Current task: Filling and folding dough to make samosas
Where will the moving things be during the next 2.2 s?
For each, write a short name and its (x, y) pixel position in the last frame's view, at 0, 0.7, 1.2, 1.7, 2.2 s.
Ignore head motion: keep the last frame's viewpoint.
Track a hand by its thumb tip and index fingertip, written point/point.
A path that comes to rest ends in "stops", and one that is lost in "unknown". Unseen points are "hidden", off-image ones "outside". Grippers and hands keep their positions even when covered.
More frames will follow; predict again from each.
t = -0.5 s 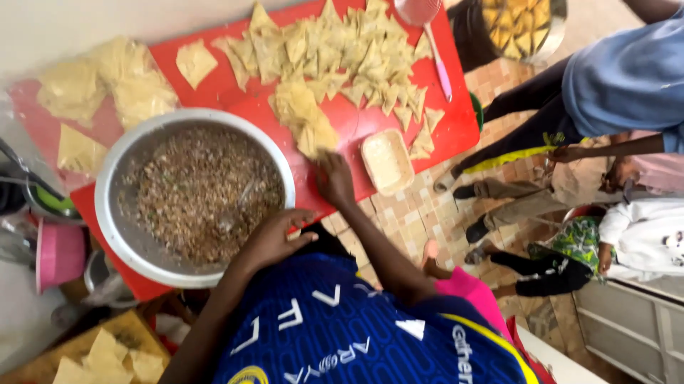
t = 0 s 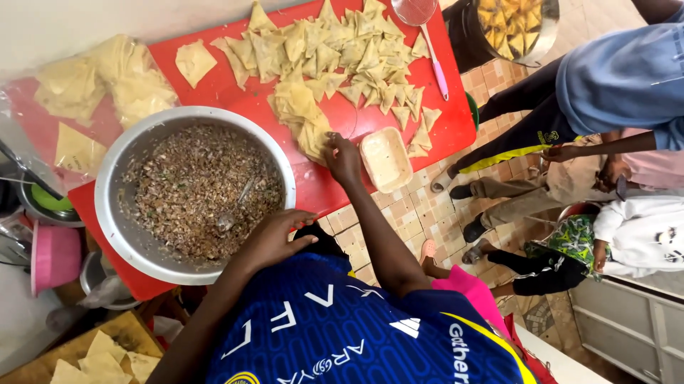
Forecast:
pale yellow dough wrapper: (314, 140) (320, 135) (298, 143) (263, 163) (224, 193)
left hand: (313, 241)/(317, 217) (345, 189)/(339, 162) (303, 166)/(294, 127) (234, 163)/(232, 156) (233, 187)/(211, 163)
right hand: (323, 148)/(325, 134) (365, 87)/(363, 71) (324, 139)/(330, 115) (271, 160)/(275, 137) (235, 185)/(237, 171)

